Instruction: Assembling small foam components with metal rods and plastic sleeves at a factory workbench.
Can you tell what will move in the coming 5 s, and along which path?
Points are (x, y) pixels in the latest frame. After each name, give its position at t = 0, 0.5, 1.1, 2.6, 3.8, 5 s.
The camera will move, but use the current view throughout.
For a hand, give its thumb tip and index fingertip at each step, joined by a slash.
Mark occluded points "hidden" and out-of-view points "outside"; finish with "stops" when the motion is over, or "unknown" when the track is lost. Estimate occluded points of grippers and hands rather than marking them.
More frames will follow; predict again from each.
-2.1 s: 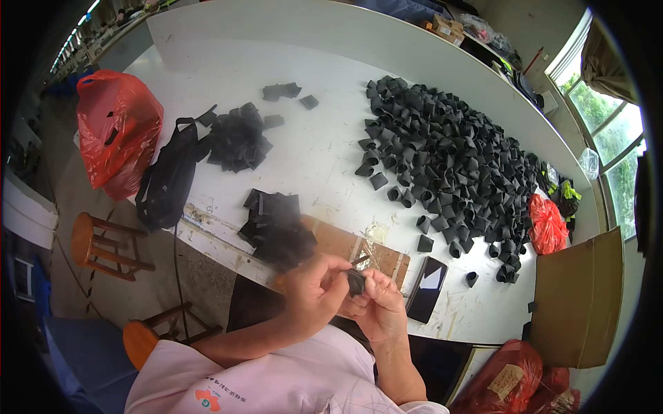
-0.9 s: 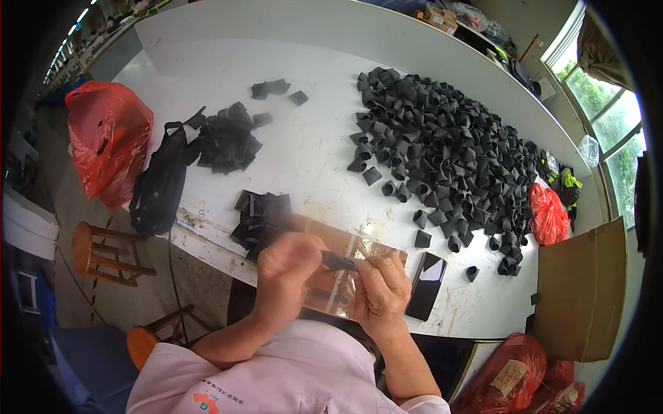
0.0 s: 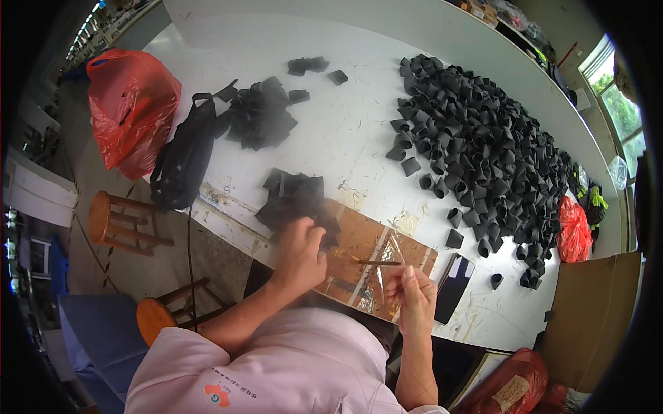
small black fabric sleeve: (328, 239) (362, 282) (367, 281) (380, 259) (377, 258) hidden
left hand: (322, 249)/(321, 233) (346, 299)/(355, 299) (356, 280)/(357, 277) (362, 247)/(376, 235) (377, 257)/(379, 245) (311, 205)/(311, 204)
right hand: (412, 267)/(391, 273) (372, 274)/(360, 277) (382, 277)/(386, 275) (399, 250)/(385, 258) (388, 267)/(393, 254) (341, 280)/(343, 281)

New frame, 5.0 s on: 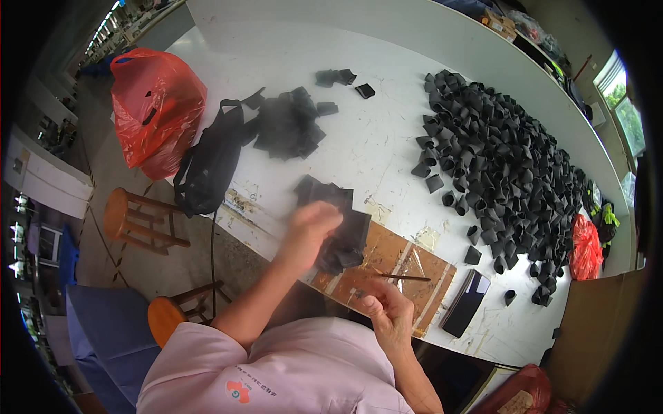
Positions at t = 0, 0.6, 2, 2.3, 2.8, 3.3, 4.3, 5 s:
small black fabric sleeve: (351, 229) (385, 286) (404, 276) (412, 277) (401, 265) (416, 275) hidden hidden
small black fabric sleeve: hidden hidden hidden hidden hidden hidden (358, 242) (395, 294)
left hand: (336, 217)/(336, 217) (376, 281)/(375, 280) (397, 269)/(408, 261) (409, 264)/(417, 246) (378, 245)/(384, 249) (408, 271)/(406, 266) (359, 247)/(354, 234) (369, 300)/(373, 279)
right hand: (364, 292)/(365, 292) (384, 297)/(391, 310) (420, 265)/(409, 271) (421, 274)/(426, 269) (412, 280)/(421, 270) (413, 284)/(419, 277) (414, 286)/(398, 300) (401, 291)/(389, 282)

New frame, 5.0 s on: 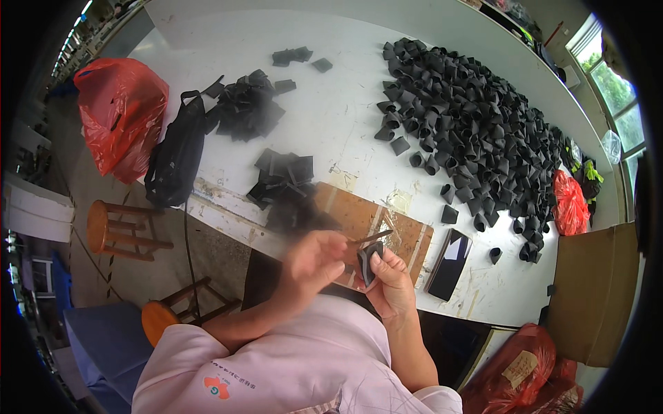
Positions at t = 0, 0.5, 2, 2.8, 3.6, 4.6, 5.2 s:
small black fabric sleeve: (370, 260) (370, 253) (376, 245) (368, 227) hidden hidden hidden
small black fabric sleeve: hidden hidden hidden hidden (271, 159) (373, 272) (373, 258)
left hand: (343, 267)/(344, 244) (358, 261)/(359, 256) (365, 236)/(374, 221) (348, 212)/(355, 215) (269, 156)/(260, 148) (348, 258)/(359, 252) (357, 261)/(359, 259)
right hand: (376, 256)/(362, 247) (370, 258)/(372, 254) (394, 229)/(383, 241) (369, 247)/(387, 225) (446, 223)/(421, 229) (387, 254)/(372, 260) (379, 260)/(384, 258)

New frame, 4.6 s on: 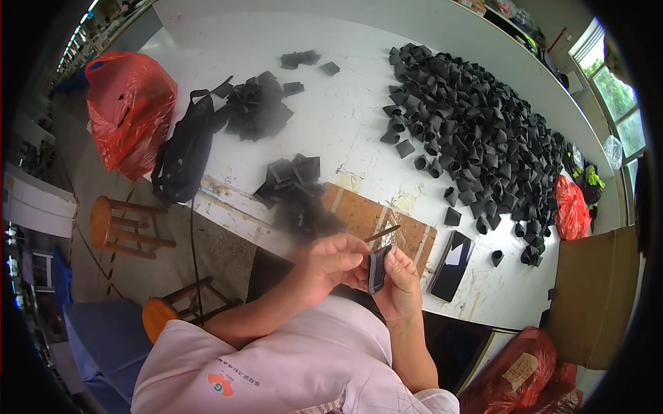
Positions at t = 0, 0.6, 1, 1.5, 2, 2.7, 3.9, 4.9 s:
small black fabric sleeve: (378, 269) (378, 256) (366, 250) (385, 254) (384, 236) (376, 234) hidden hidden
left hand: (355, 256)/(365, 250) (363, 260)/(365, 257) (354, 250)/(352, 245) (365, 245)/(371, 232) (378, 226)/(380, 204) (357, 230)/(361, 227) (277, 177)/(284, 166) (343, 249)/(344, 245)
right hand: (392, 252)/(378, 257) (384, 258)/(389, 256) (372, 255)/(374, 251) (400, 242)/(394, 261) (400, 227)/(394, 235) (393, 243)/(394, 233) (362, 259)/(360, 268) (350, 260)/(358, 256)

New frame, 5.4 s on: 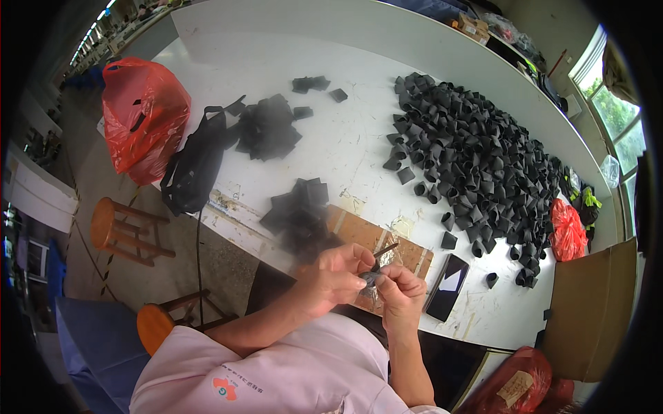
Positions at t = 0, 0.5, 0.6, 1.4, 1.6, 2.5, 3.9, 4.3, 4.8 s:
small black fabric sleeve: (370, 278) (387, 267) (384, 249) (380, 251) (395, 251) (373, 242) hidden hidden hidden
small black fabric sleeve: hidden hidden hidden hidden hidden hidden (315, 191) (349, 251) (383, 289)
left hand: (363, 276)/(365, 264) (372, 260)/(386, 234) (373, 243)/(387, 226) (373, 238)/(376, 228) (386, 244)/(392, 235) (352, 224)/(356, 231) (312, 189)/(304, 187) (335, 239)/(331, 237) (367, 285)/(370, 281)
right hand: (380, 276)/(381, 277) (405, 250)/(397, 261) (398, 238)/(390, 247) (390, 237)/(384, 251) (390, 257)/(402, 244) (387, 254)/(391, 247) (455, 227)/(435, 230) (365, 277)/(367, 273) (394, 269)/(386, 276)

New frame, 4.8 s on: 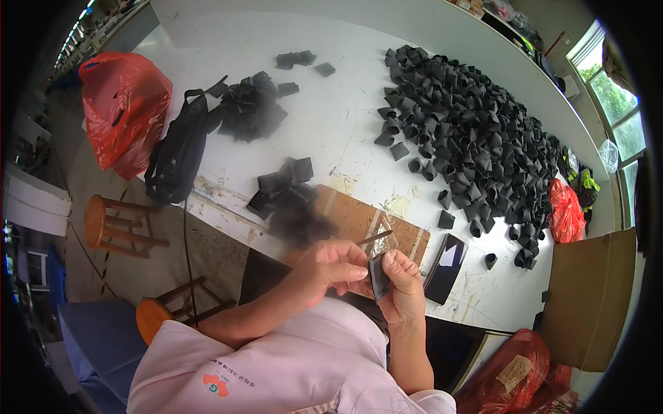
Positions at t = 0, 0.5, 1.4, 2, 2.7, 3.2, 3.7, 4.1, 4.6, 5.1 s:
small black fabric sleeve: (378, 275) (372, 263) (383, 249) (386, 245) (377, 231) (393, 240) (371, 234) (375, 230) hidden hidden
small black fabric sleeve: hidden hidden hidden hidden hidden hidden hidden hidden (306, 175) (353, 257)
left hand: (361, 272)/(364, 267) (368, 262)/(365, 257) (359, 237)/(368, 221) (380, 235)/(387, 222) (367, 221)/(370, 221) (385, 237)/(391, 229) (346, 219)/(356, 221) (380, 235)/(385, 224) (299, 168)/(290, 162) (332, 238)/(329, 237)
right hand: (390, 253)/(381, 261) (373, 261)/(379, 258) (400, 236)/(388, 244) (367, 252)/(390, 229) (373, 237)/(383, 230) (378, 243)/(386, 232) (382, 242)/(386, 236) (393, 241)/(395, 242) (420, 239)/(404, 248) (364, 273)/(365, 258)

